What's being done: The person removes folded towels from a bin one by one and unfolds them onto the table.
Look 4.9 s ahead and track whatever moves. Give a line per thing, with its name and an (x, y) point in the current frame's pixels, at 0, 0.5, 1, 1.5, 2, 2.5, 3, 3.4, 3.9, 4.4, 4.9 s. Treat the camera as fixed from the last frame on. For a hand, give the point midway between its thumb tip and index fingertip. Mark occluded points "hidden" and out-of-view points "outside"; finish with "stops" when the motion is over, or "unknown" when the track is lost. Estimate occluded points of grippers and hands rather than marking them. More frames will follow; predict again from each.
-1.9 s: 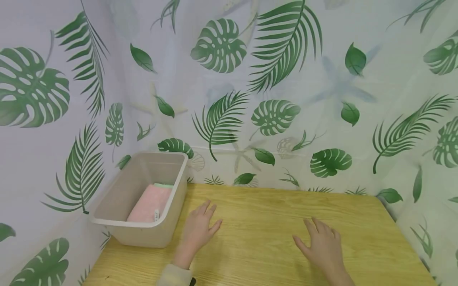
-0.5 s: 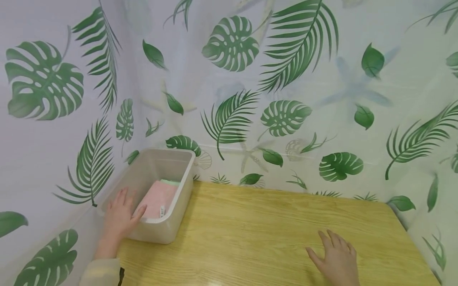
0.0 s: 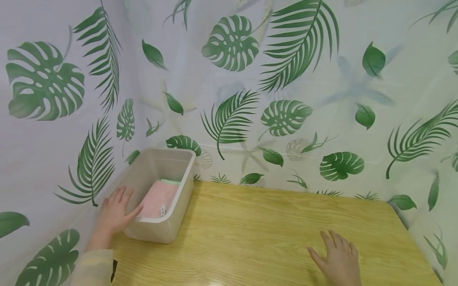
translucent white plastic bin: (148, 195) (148, 195) (148, 195) (150, 196) (153, 196) (153, 198) (159, 201) (179, 204) (206, 206) (221, 210) (222, 209)
pink towel: (157, 199) (157, 199) (157, 199) (157, 199) (160, 203) (160, 205) (165, 209) (183, 212) (207, 213) (221, 217) (222, 218)
right hand: (313, 232) (316, 232) (317, 231) (314, 224) (313, 222) (314, 224) (319, 219) (317, 213) (315, 204) (315, 202) (317, 206)

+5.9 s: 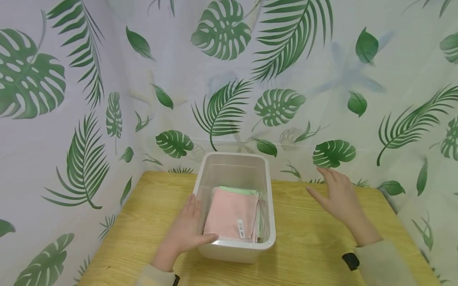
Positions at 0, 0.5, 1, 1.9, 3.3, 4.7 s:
translucent white plastic bin: (233, 207) (254, 212) (276, 216) (292, 218) (299, 222) (303, 222)
pink towel: (232, 214) (248, 220) (268, 225) (280, 227) (284, 237) (287, 237)
left hand: (217, 209) (235, 215) (257, 220) (273, 223) (282, 234) (282, 235)
right hand: (312, 175) (310, 163) (297, 156) (276, 173) (269, 196) (267, 204)

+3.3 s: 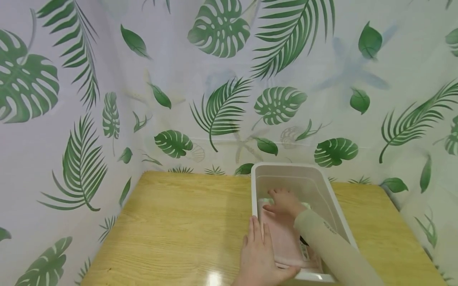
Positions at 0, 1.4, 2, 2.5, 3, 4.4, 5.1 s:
translucent white plastic bin: (301, 222) (305, 223) (305, 225) (304, 225) (302, 226) (284, 219) (255, 212)
pink towel: (286, 237) (289, 237) (287, 235) (291, 208) (293, 190) (378, 182) (372, 216)
left hand: (284, 235) (284, 236) (286, 235) (287, 235) (287, 236) (267, 228) (241, 221)
right hand: (270, 195) (268, 204) (271, 195) (281, 182) (288, 167) (381, 145) (371, 182)

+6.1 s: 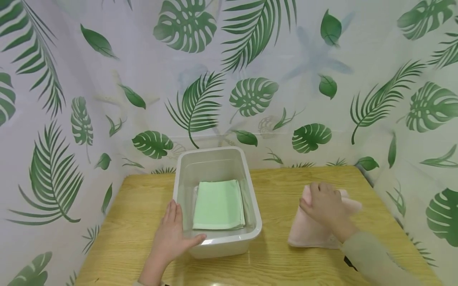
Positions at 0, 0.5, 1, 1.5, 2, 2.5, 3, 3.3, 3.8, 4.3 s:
translucent white plastic bin: (216, 201) (212, 201) (196, 200) (192, 200) (192, 200) (192, 199) (191, 200) (191, 200) (180, 199) (163, 198)
pink towel: (320, 218) (313, 220) (310, 223) stops
left hand: (201, 213) (198, 212) (185, 212) (180, 211) (180, 211) (180, 211) (188, 209) (191, 209) (176, 210) (157, 207)
right hand: (307, 192) (300, 190) (294, 193) (292, 194) (287, 200) (295, 209) (299, 218) (297, 219) (296, 218) (295, 216)

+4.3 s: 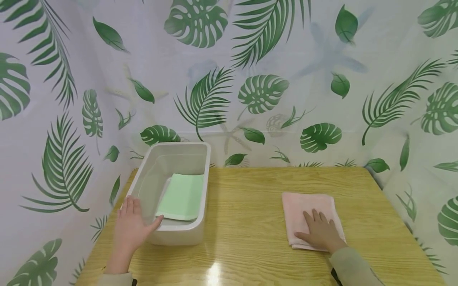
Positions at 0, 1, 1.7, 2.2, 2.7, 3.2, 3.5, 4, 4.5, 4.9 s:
translucent white plastic bin: (170, 193) (141, 189) (133, 188) stops
pink towel: (313, 221) (312, 221) (312, 221) (312, 221) (312, 221) (310, 221) (309, 219) (311, 217) (299, 218) (298, 218)
left hand: (164, 202) (132, 198) (131, 198) (175, 195) (218, 207) (249, 214) (264, 218) (281, 221) stops

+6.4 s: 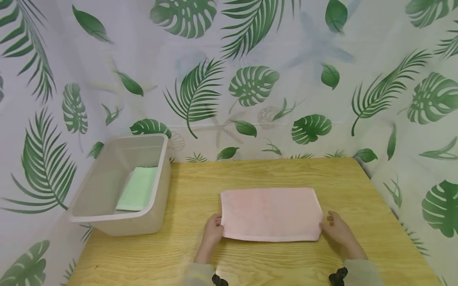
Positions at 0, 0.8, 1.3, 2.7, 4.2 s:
pink towel: (270, 214) (268, 215) (269, 215) (272, 219) (265, 204)
left hand: (230, 215) (233, 219) (235, 223) (230, 199) (236, 182)
right hand: (324, 211) (312, 209) (312, 207) (317, 194) (301, 175)

